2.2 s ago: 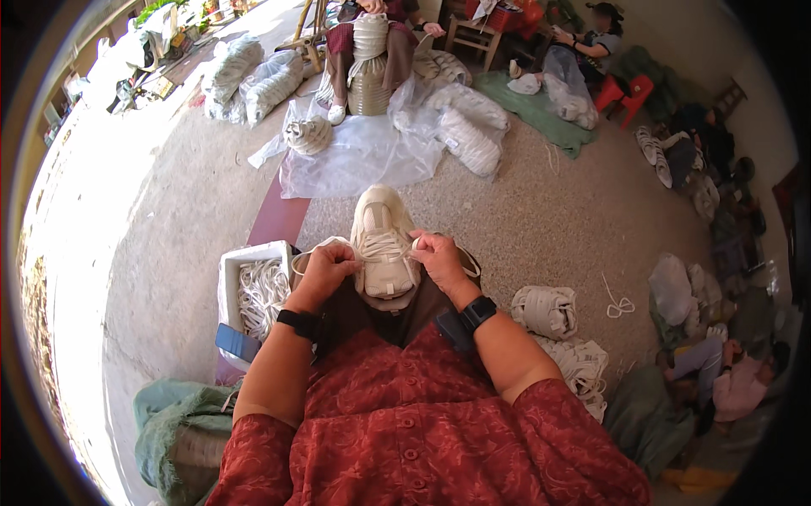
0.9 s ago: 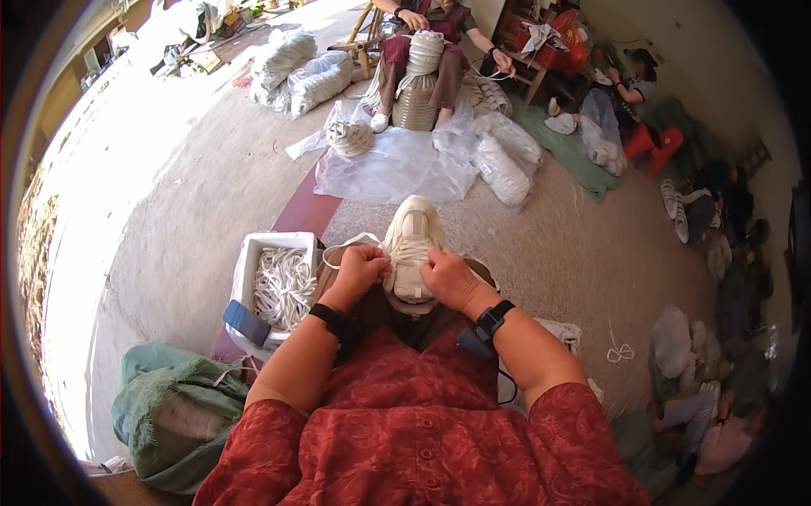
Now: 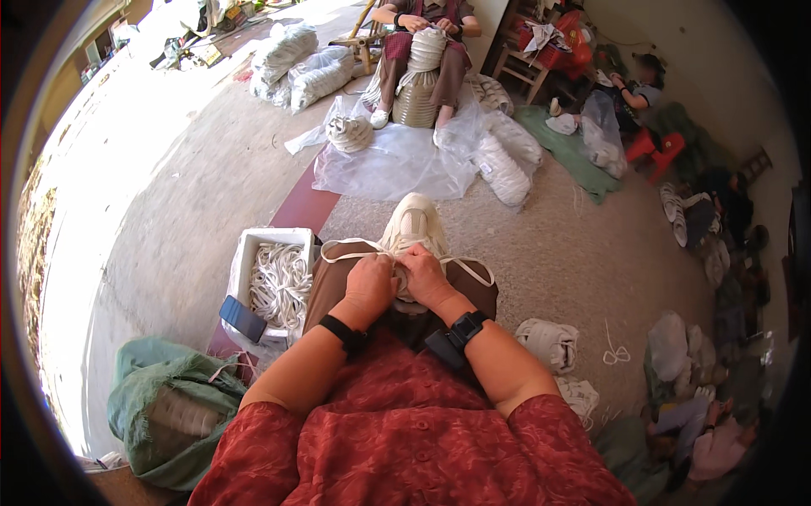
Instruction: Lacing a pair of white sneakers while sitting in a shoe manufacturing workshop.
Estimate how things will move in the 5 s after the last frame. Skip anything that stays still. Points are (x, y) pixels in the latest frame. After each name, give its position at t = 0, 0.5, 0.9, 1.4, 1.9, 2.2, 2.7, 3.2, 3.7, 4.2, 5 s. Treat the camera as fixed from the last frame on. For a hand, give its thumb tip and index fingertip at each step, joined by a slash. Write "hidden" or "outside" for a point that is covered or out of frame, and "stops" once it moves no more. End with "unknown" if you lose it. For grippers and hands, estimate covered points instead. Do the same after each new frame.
white shoelace: (398, 256) (397, 252) (422, 256) (418, 267) (411, 260) (414, 259) (415, 266) (413, 257) (413, 261) stops
left hand: (395, 276)/(387, 270) (383, 263)/(388, 260) (389, 258)/(385, 260) (292, 269)/(293, 273) (363, 258)/(359, 261) (392, 260)/(386, 262) (398, 256)/(393, 255) (402, 262)/(402, 260) (384, 263)/(378, 259) (390, 242)/(385, 249) (308, 253)/(305, 252)
right hand: (400, 267)/(397, 264) (398, 266)/(399, 263) (507, 244)/(498, 258) (574, 301)/(578, 311) (444, 266)/(447, 255) (438, 284)/(443, 276) (516, 281)/(515, 271) (430, 265)/(432, 266) (441, 265)/(443, 266) (436, 256)/(436, 259) (526, 289)/(529, 289)

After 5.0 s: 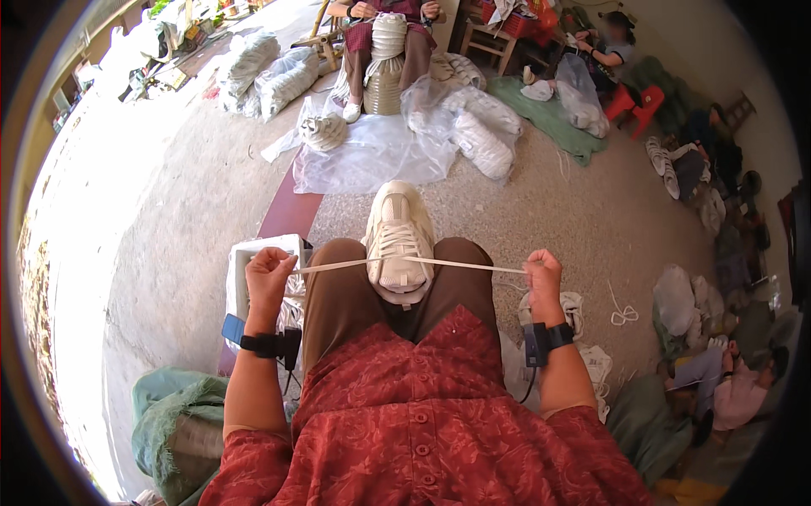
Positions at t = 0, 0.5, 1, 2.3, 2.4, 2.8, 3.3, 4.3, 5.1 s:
white shoelace: (399, 254) (401, 255) (396, 253) (397, 247) (399, 244) (395, 236) (393, 244) (396, 253) (396, 259)
left hand: (295, 259)/(292, 259) (225, 278)/(226, 277) (243, 306)/(240, 312) (375, 264)/(374, 264) (376, 264)/(375, 264) (370, 250)/(367, 250) (379, 261)/(376, 257) (390, 267)/(385, 261) (265, 291)/(263, 291)
right hand: (522, 264)/(525, 263) (573, 269)/(577, 272) (524, 283)/(526, 284) (428, 269)/(429, 267) (430, 264)/(429, 260) (428, 258)/(427, 256) (397, 268)/(393, 267) (424, 325)/(432, 335) (536, 277)/(535, 274)

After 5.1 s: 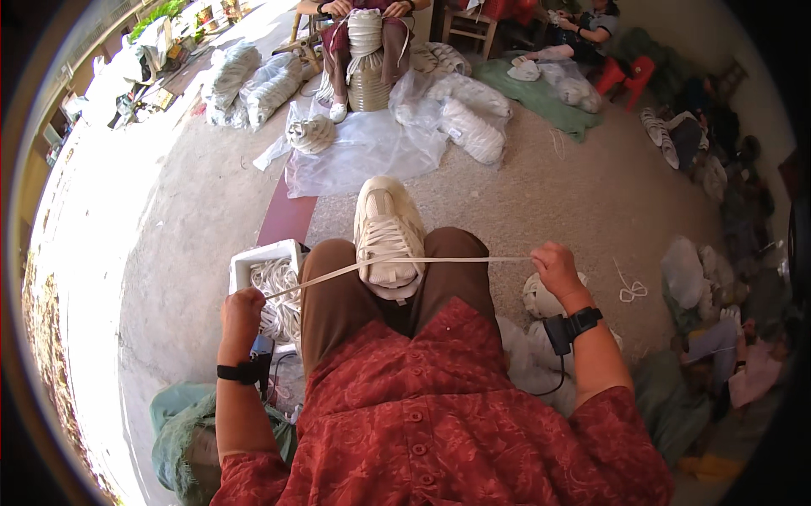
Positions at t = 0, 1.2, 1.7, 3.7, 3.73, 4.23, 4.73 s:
stack of white sneaker uppers: (389, 238) (390, 234) (377, 222) (391, 226) (391, 225) (392, 232) (409, 223)
white shoelace: (387, 254) (392, 239) (384, 234) (387, 236) (386, 236) (387, 238) (376, 226)
left hand: (262, 299)/(260, 300) (398, 274)/(395, 275) (381, 265)/(380, 264) (368, 267)/(368, 268) (367, 266)/(366, 267) (364, 268)/(354, 251) (328, 241)/(330, 241)
right hand: (533, 260)/(533, 257) (416, 254)/(425, 255) (399, 263)/(402, 258) (378, 264)/(379, 264) (377, 264)/(379, 263) (412, 300)/(412, 297) (436, 270)/(432, 258)

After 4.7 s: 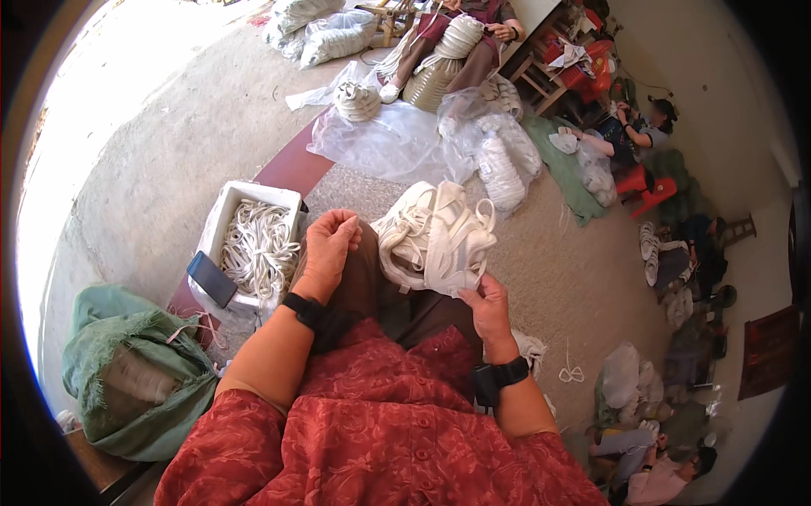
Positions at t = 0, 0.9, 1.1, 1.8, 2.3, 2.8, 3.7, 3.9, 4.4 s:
stack of white sneaker uppers: (437, 238) (526, 260) (531, 274) (525, 258) (426, 235) (430, 260) (420, 243) stops
white sneaker upper: hidden (411, 228) (421, 231) (423, 233) (431, 216) (424, 246) (416, 256) stops
left hand: (361, 220)/(361, 221) (413, 278)/(413, 275) (410, 275)/(412, 272) (403, 267)/(403, 256) (395, 272)/(402, 255) (407, 296)/(427, 283) (379, 240)/(377, 223) (298, 219)/(301, 218) (270, 261)/(269, 266)
right hand: (450, 294)/(451, 282) (533, 289)/(547, 270) (539, 301)/(548, 285) (500, 288)/(513, 269) (399, 278)/(392, 267) (414, 252)/(439, 241) (421, 271)/(445, 248) (428, 274)/(452, 249) unknown

